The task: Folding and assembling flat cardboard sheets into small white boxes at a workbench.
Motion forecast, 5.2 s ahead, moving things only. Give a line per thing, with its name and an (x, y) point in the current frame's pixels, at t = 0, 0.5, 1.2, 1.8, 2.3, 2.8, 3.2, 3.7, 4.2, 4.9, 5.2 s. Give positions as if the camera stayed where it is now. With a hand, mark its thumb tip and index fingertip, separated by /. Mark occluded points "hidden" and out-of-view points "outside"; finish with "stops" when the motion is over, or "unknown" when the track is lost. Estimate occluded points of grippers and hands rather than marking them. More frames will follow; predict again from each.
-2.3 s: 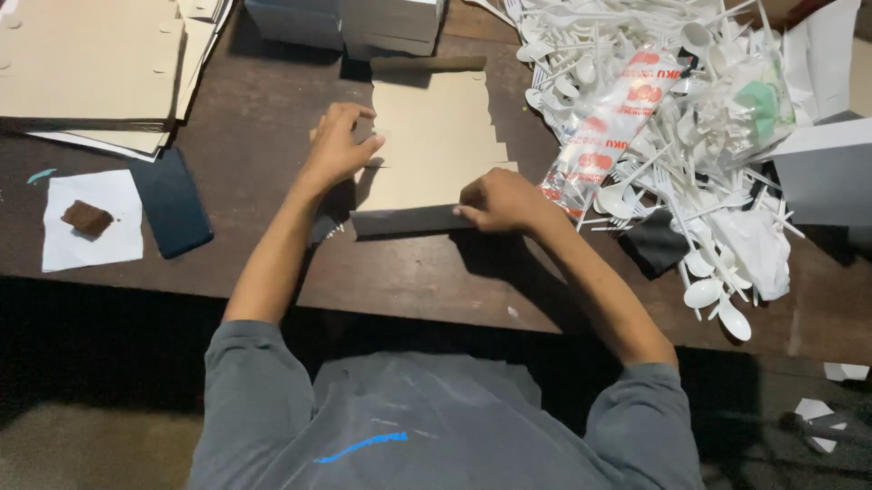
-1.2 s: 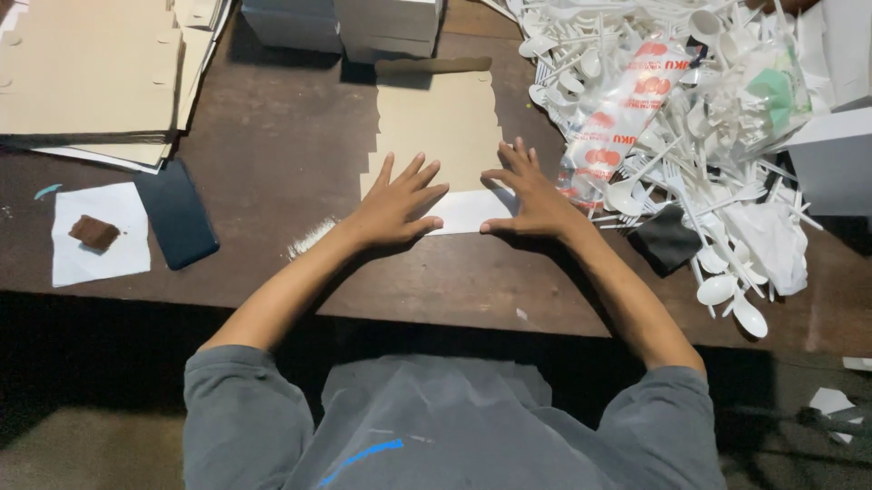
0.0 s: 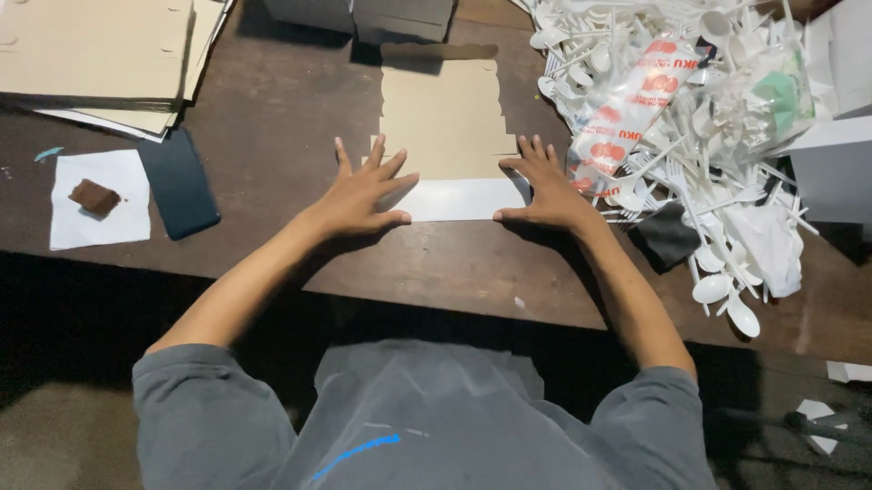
white and tan cardboard box blank: (443, 136) (442, 134) (435, 134) (433, 139) (426, 117) (437, 112) stops
left hand: (415, 221)/(418, 181) (491, 217)/(493, 182) (461, 231)/(464, 178) (425, 217)/(414, 191) (315, 144)/(369, 119) (401, 145)/(381, 127) (426, 136)/(415, 96) (444, 151)/(439, 125) (440, 154)/(442, 124) (431, 177)/(436, 169) (425, 177)/(432, 170)
right hand: (495, 220)/(499, 165) (496, 224)/(497, 165) (464, 227)/(466, 165) (483, 207)/(500, 185) (491, 138)/(517, 123) (477, 103)/(489, 74) (446, 149)/(448, 139) (449, 155)/(450, 138) (493, 154)/(491, 126) (498, 154)/(488, 146) (469, 148)/(479, 139)

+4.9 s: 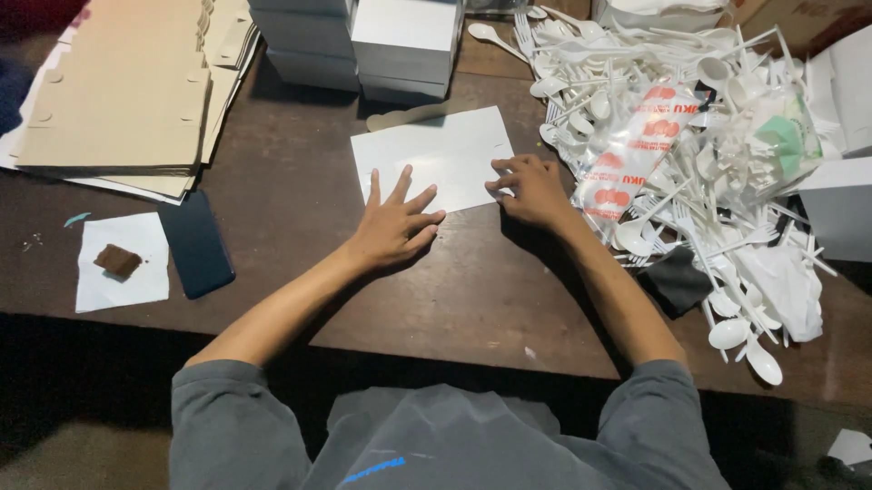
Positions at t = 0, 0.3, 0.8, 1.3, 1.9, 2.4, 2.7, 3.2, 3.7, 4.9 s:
white and tan cardboard box blank: (436, 161) (436, 161) (436, 163) (433, 165) (429, 177) (428, 155) (448, 137) (444, 153) (448, 158) (456, 157)
left hand: (438, 228)/(443, 218) (432, 228)/(438, 220) (423, 227)/(432, 221) (405, 229)/(407, 213) (406, 235)/(358, 154) (372, 203)/(309, 133) (379, 232)/(376, 181) (405, 203)/(373, 172) (439, 230)/(440, 213) (400, 192)/(359, 148)
right hand: (504, 200)/(493, 192) (474, 197)/(484, 187) (490, 197)/(504, 165) (488, 200)/(492, 168) (472, 225)/(492, 149) (518, 180)/(526, 118) (531, 155)/(561, 108) (497, 165)/(519, 138) (445, 213)/(450, 207) (479, 205)/(503, 156)

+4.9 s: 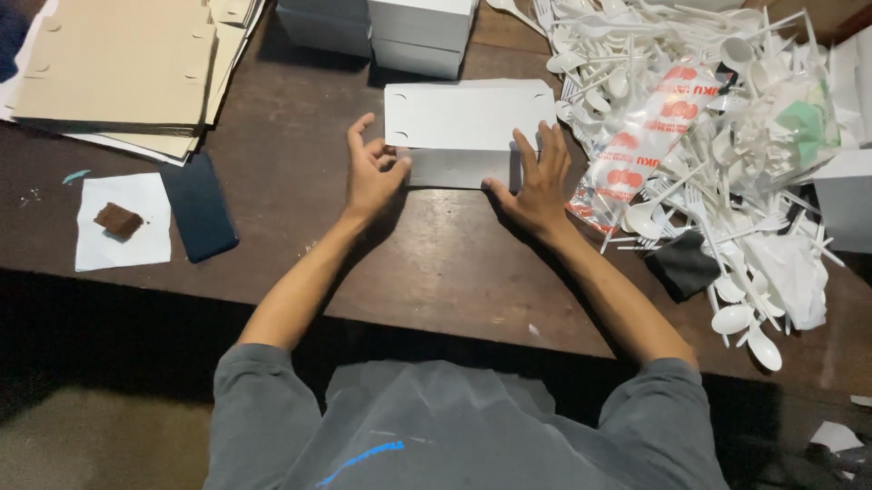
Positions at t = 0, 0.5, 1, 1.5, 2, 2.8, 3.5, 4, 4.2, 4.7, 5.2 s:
white and tan cardboard box blank: (466, 131) (476, 133) (463, 149) (452, 137) (455, 129) (444, 123) (434, 127) (437, 137) (443, 130) (465, 109) (460, 127)
left hand: (407, 164)/(367, 117) (431, 153)/(403, 133) (431, 129)/(428, 122) (420, 120)/(435, 118) (420, 137)/(431, 147) (413, 168)/(418, 166) (302, 156)/(298, 153) (330, 108)/(327, 110) (383, 143)/(347, 104) (395, 117)/(378, 80) (380, 133)/(374, 133)
right hand: (486, 182)/(514, 132) (540, 129)/(546, 132) (518, 111)/(528, 107) (433, 173)/(456, 129) (425, 178)/(452, 134) (433, 189)/(467, 146) (438, 194)/(460, 161) (435, 209)/(465, 168) (441, 202)/(471, 161) (494, 179)/(586, 110) (546, 144)/(556, 152)

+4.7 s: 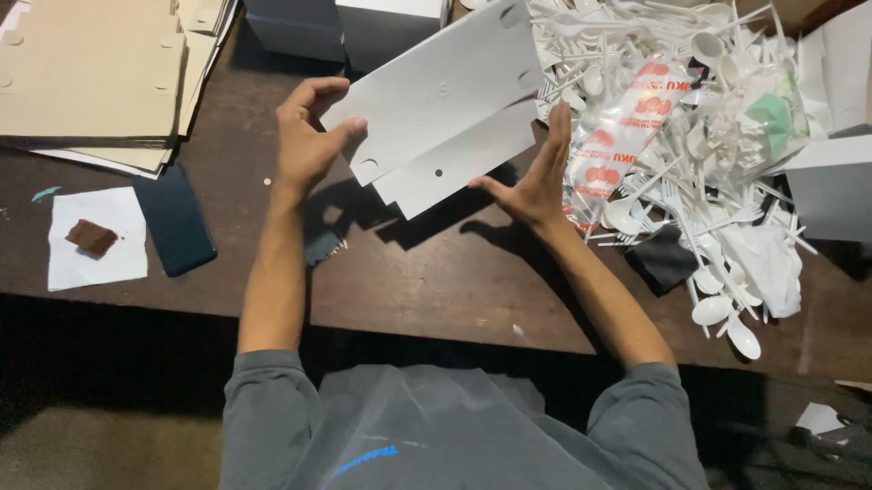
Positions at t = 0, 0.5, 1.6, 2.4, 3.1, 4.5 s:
white and tan cardboard box blank: (436, 112) (431, 130) (441, 188) (444, 213) (440, 244) (447, 236)
left hand: (365, 122)/(346, 85) (350, 139)/(343, 140) (394, 195)/(391, 181) (426, 207)/(423, 200) (404, 161)/(380, 117) (387, 114)/(391, 114)
right hand: (470, 181)/(556, 109) (519, 143)/(530, 151) (500, 195)/(515, 177) (497, 210)/(515, 169) (461, 156)/(507, 107) (413, 117)/(414, 96)

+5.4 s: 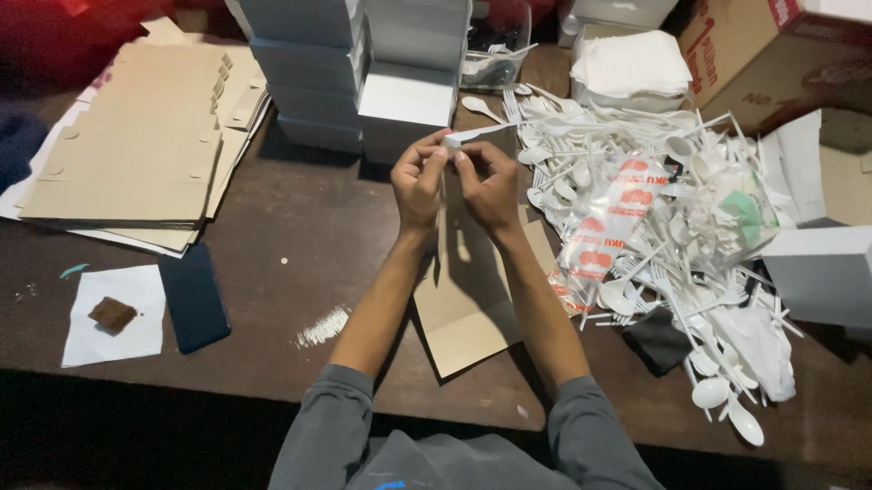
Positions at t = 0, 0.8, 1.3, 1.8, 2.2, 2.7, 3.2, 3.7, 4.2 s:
white and tan cardboard box blank: (477, 265) (472, 256) (471, 261) (463, 269) (476, 257) (489, 247) (454, 220) (453, 235) (455, 238)
left hand: (443, 150)/(449, 148) (447, 148)/(454, 153) (458, 151)/(459, 153) (465, 161)/(463, 129) (464, 160)/(471, 136) (435, 148)/(451, 128) (381, 132)/(396, 103) (383, 123)/(347, 88) (461, 136)/(459, 146)
right hand: (460, 152)/(454, 151) (466, 152)/(455, 153) (462, 151)/(455, 161) (477, 153)/(466, 147) (464, 158)/(453, 162) (454, 164)/(454, 172) (527, 143)/(531, 136) (507, 141)/(505, 135) (482, 147)/(482, 142)

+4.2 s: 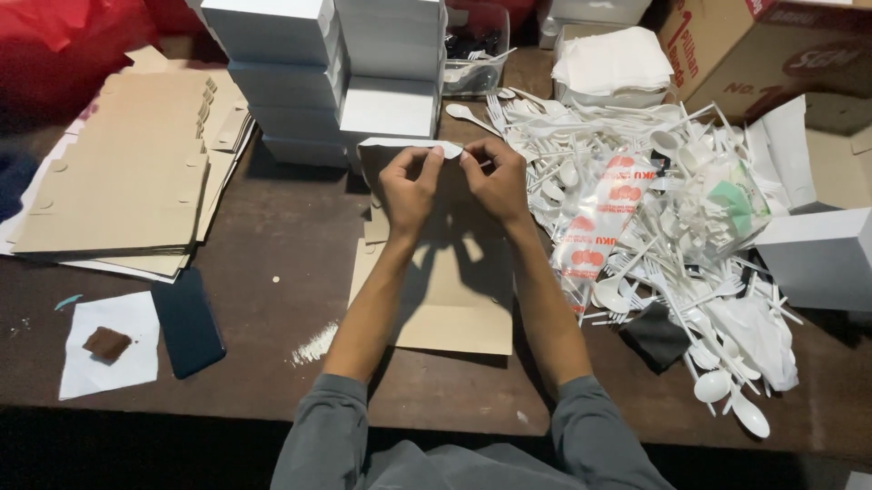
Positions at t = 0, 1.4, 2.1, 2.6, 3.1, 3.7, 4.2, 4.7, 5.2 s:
white and tan cardboard box blank: (443, 248) (440, 234) (436, 233) (423, 238) (419, 248) (436, 215) (448, 199) (432, 206) (382, 231)
left hand: (441, 146)/(439, 156) (455, 157)/(452, 153) (454, 160)/(444, 158) (432, 155)/(412, 159) (443, 156)/(428, 153) (359, 141)/(350, 127) (395, 177)/(378, 134) (374, 203)/(364, 185) (370, 185)/(375, 164)
right hand: (463, 155)/(463, 151) (470, 143)/(468, 147) (460, 151)/(460, 151) (456, 155)/(451, 154) (450, 157)/(457, 156) (521, 120)/(526, 106) (556, 127)/(559, 99) (566, 137)/(568, 125) (430, 198)/(418, 148)

